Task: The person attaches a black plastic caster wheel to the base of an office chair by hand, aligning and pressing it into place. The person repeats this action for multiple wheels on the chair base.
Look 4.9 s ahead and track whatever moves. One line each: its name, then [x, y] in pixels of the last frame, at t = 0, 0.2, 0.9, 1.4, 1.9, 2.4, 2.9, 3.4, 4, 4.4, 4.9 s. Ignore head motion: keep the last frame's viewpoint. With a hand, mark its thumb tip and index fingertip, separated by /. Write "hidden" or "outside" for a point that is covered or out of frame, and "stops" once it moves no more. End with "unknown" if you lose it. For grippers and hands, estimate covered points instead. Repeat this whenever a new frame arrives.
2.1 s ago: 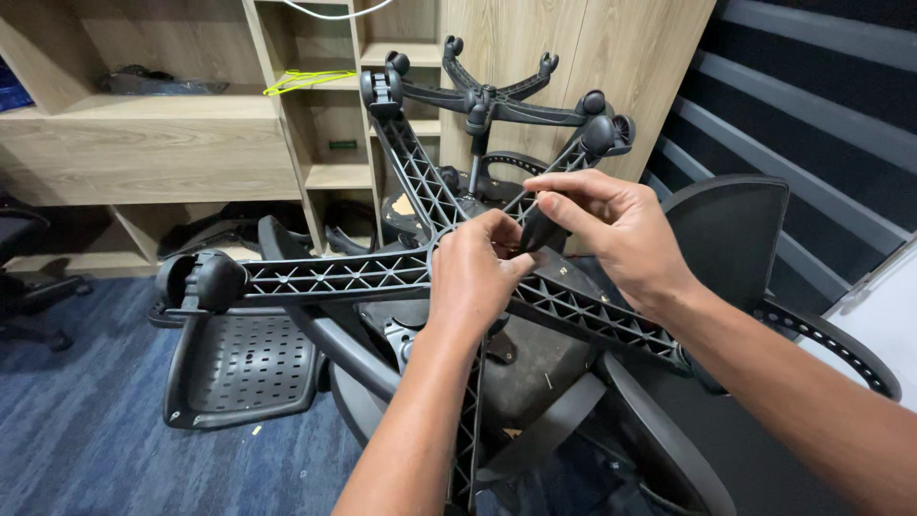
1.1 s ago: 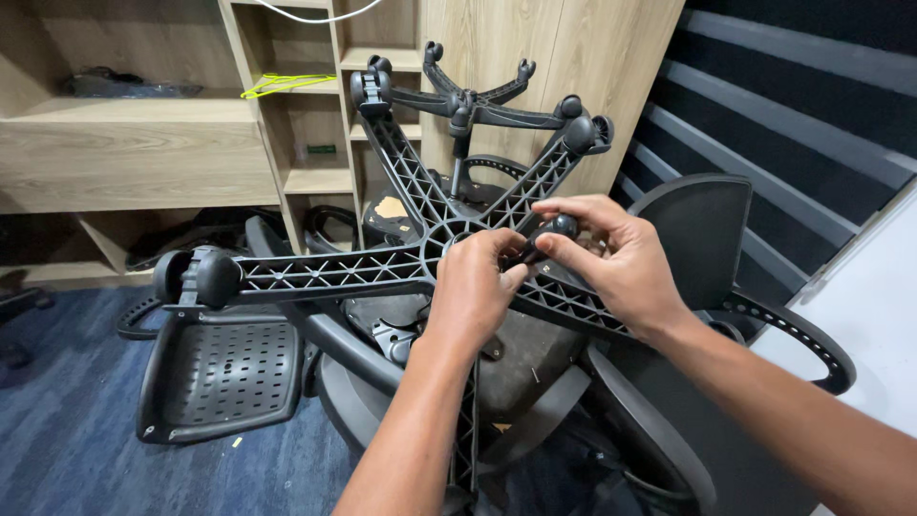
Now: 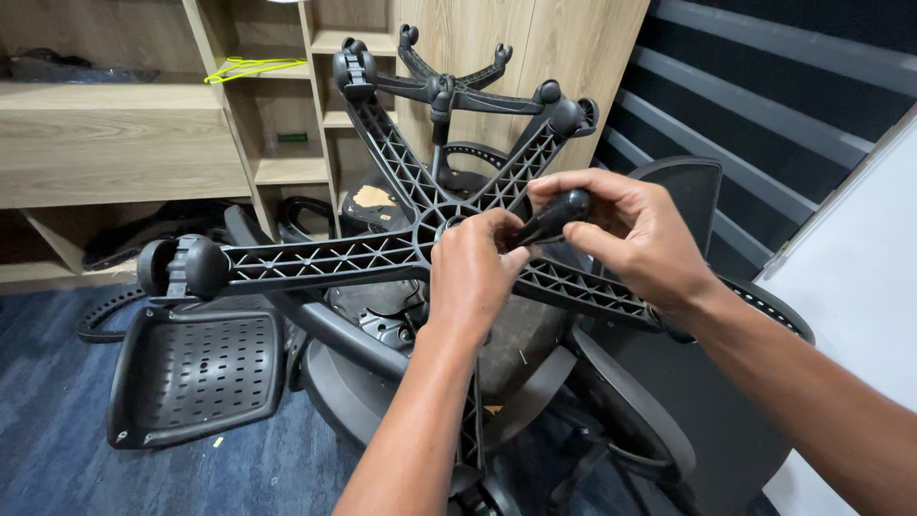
black-handled screwdriver: [542, 224] [545, 202] [541, 279] [543, 299] [523, 331] [516, 339] [492, 339] [506, 352] [496, 328] [497, 345] [478, 338]
left hand: [525, 250]/[517, 221] [533, 241]/[525, 211] [515, 329]/[512, 292] [513, 344]/[512, 315] [504, 362]/[496, 327] [507, 370]/[497, 328] [486, 368]/[485, 325] [514, 369]/[489, 334] [488, 357]/[483, 312] [503, 376]/[486, 332] [487, 359]/[461, 342]
right hand: [569, 233]/[539, 190] [568, 208]/[551, 161] [564, 288]/[550, 249] [569, 315]/[553, 274] [554, 360]/[532, 313] [546, 349]/[543, 303] [511, 354]/[501, 306] [524, 343]/[514, 303] [527, 339]/[511, 291] [516, 330]/[508, 288] [506, 355]/[504, 321]

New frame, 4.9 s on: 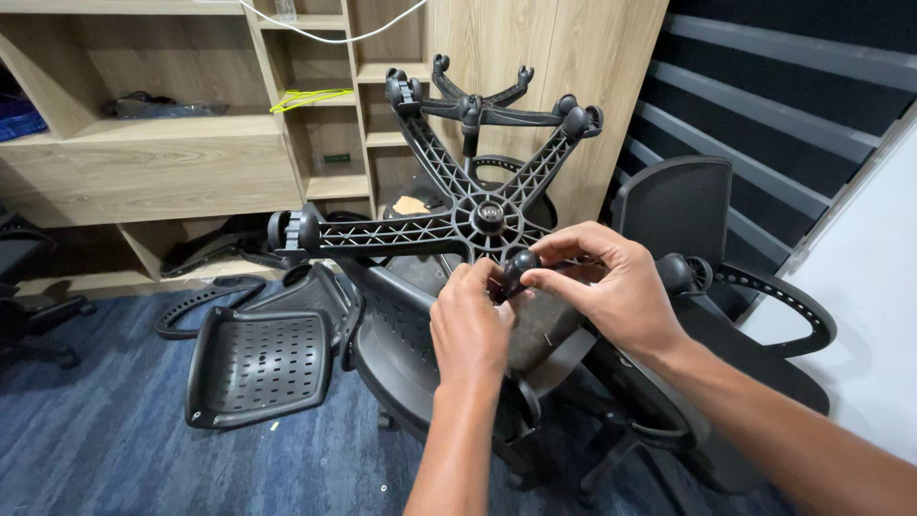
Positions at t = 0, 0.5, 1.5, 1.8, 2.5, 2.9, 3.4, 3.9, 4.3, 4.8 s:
black-handled screwdriver: [514, 274] [530, 280] [535, 262] [545, 265] [535, 287] [539, 293] [537, 273] [535, 249] [529, 234] [530, 238]
left hand: [521, 295]/[500, 283] [520, 305]/[511, 278] [529, 298]/[520, 257] [533, 293]/[516, 274] [534, 305]/[525, 270] [528, 313]/[526, 285] [520, 295]/[509, 278] [528, 283]/[510, 264] [517, 266]/[515, 245] [526, 270]/[516, 244]
right hand: [536, 279]/[534, 255] [534, 274]/[528, 248] [542, 264]/[533, 226] [549, 270]/[543, 234] [543, 295]/[527, 253] [537, 300]/[528, 261] [534, 276]/[532, 244] [531, 256]/[528, 217] [542, 231]/[533, 207] [534, 234]/[525, 209]

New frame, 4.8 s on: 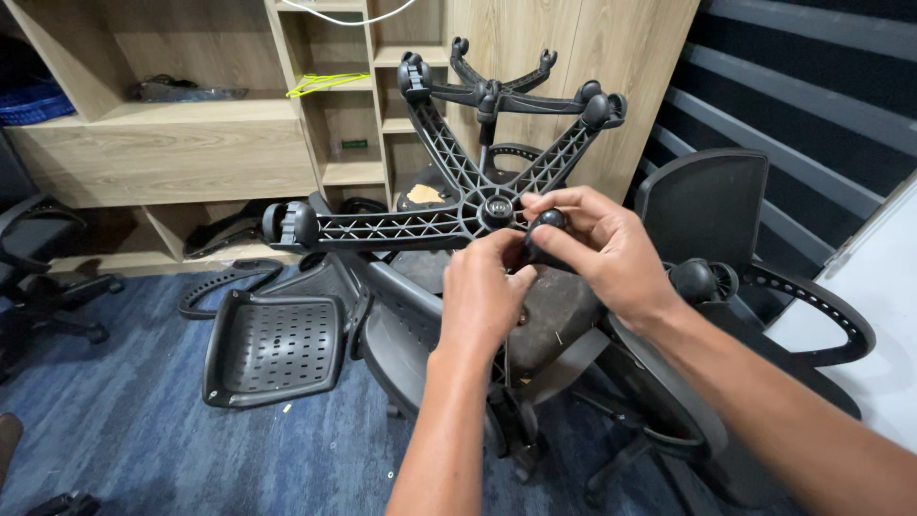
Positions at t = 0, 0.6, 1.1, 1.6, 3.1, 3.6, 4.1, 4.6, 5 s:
black-handled screwdriver: [537, 236] [542, 239] [538, 245] [550, 257] [529, 245] [536, 241] stops
left hand: [532, 270]/[523, 242] [536, 274]/[526, 245] [539, 277]/[521, 255] [560, 284]/[527, 259] [531, 277]/[523, 248] [532, 276]/[520, 250] [544, 271]/[519, 246] [549, 265]/[517, 245] [552, 264]/[523, 242]
right hand: [540, 234]/[531, 206] [543, 243]/[539, 214] [544, 253]/[536, 215] [547, 247]/[546, 232] [538, 252]/[534, 219] [542, 247]/[540, 216] [538, 251]/[539, 219] [541, 239]/[547, 214] [548, 233]/[541, 209]

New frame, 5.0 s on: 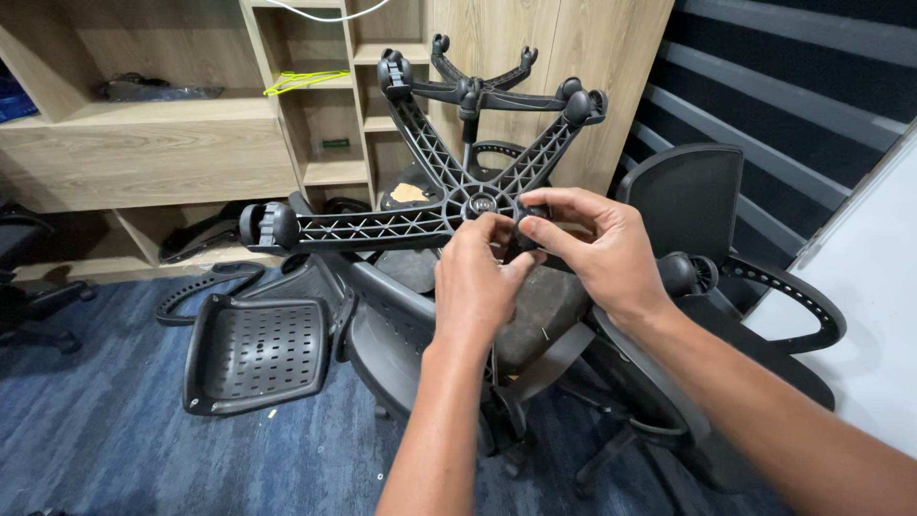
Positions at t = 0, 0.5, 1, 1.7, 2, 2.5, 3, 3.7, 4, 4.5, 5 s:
black-handled screwdriver: [526, 232] [527, 237] [519, 234] [518, 242] [508, 241] [516, 236] [517, 233] [511, 228] [516, 235] [507, 234] [516, 241]
left hand: [537, 259]/[508, 238] [542, 264]/[507, 243] [523, 265]/[501, 232] [531, 265]/[513, 230] [519, 266]/[501, 251] [520, 268]/[505, 242] [528, 269]/[506, 250] [515, 263]/[498, 240] [527, 260]/[518, 226] [511, 266]/[503, 233] [524, 269]/[511, 242]
right hand: [532, 228]/[525, 205] [526, 225]/[524, 206] [518, 248]/[514, 206] [517, 239]/[510, 213] [506, 248]/[507, 211] [513, 226]/[511, 198] [515, 225]/[509, 199] [522, 233]/[509, 199] [517, 225]/[508, 202] [525, 225]/[511, 195] [522, 242]/[516, 196]

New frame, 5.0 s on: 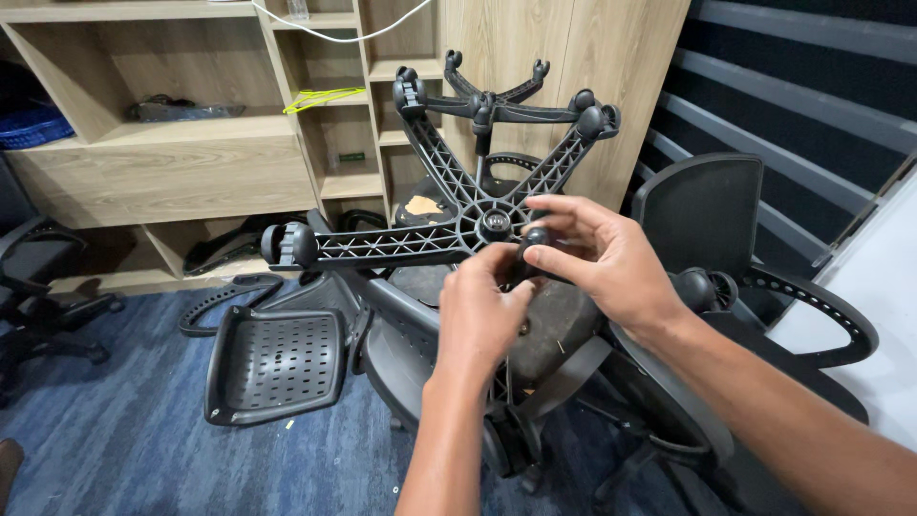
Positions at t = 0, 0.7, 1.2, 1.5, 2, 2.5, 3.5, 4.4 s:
left hand: [536, 283]/[522, 256] [539, 266]/[521, 237] [535, 269]/[525, 241] [540, 266]/[522, 240] [533, 273]/[527, 251] [541, 280]/[523, 256] [533, 286]/[509, 269] [529, 291]/[523, 266]
right hand: [534, 257]/[527, 211] [535, 250]/[523, 217] [538, 240]/[533, 210] [533, 245]/[523, 214] [532, 242]/[517, 209] [543, 244]/[538, 216] [533, 263]/[518, 227] [535, 251]/[523, 212]

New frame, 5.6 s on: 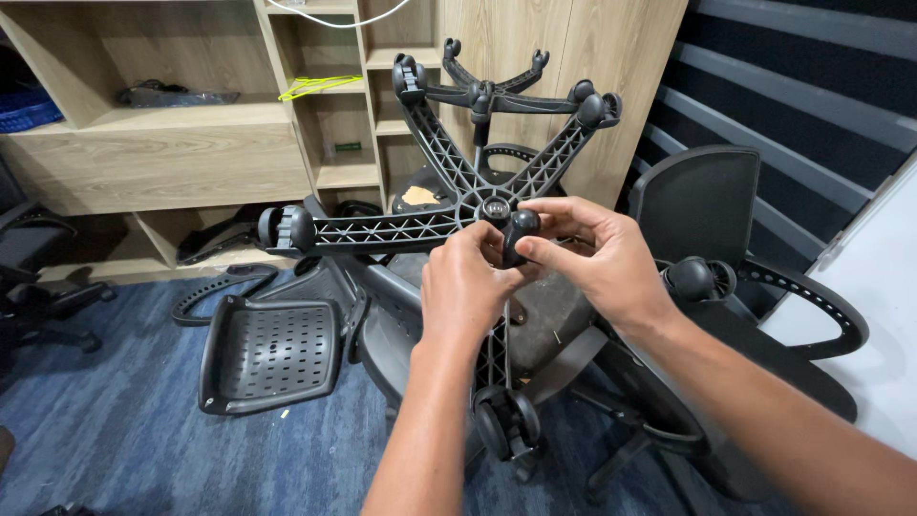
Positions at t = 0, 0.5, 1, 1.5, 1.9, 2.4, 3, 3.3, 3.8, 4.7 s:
black-handled screwdriver: [519, 239] [528, 236] [566, 244] [555, 247] [557, 241] [553, 238] [542, 241] [556, 237] [558, 245] [548, 242]
left hand: [535, 272]/[500, 254] [542, 269]/[516, 240] [558, 263]/[554, 245] [556, 275]/[541, 239] [553, 268]/[543, 238] [553, 268]/[542, 236] [556, 273]/[528, 249] [543, 259]/[545, 235] [555, 274]/[542, 252] [550, 273]/[545, 241]
right hand: [528, 248]/[523, 214] [537, 241]/[532, 212] [588, 236]/[575, 211] [567, 247]/[556, 209] [573, 240]/[561, 198] [572, 234]/[558, 201] [554, 240]/[548, 211] [579, 232]/[569, 200] [578, 241]/[567, 207] [570, 236]/[556, 208]

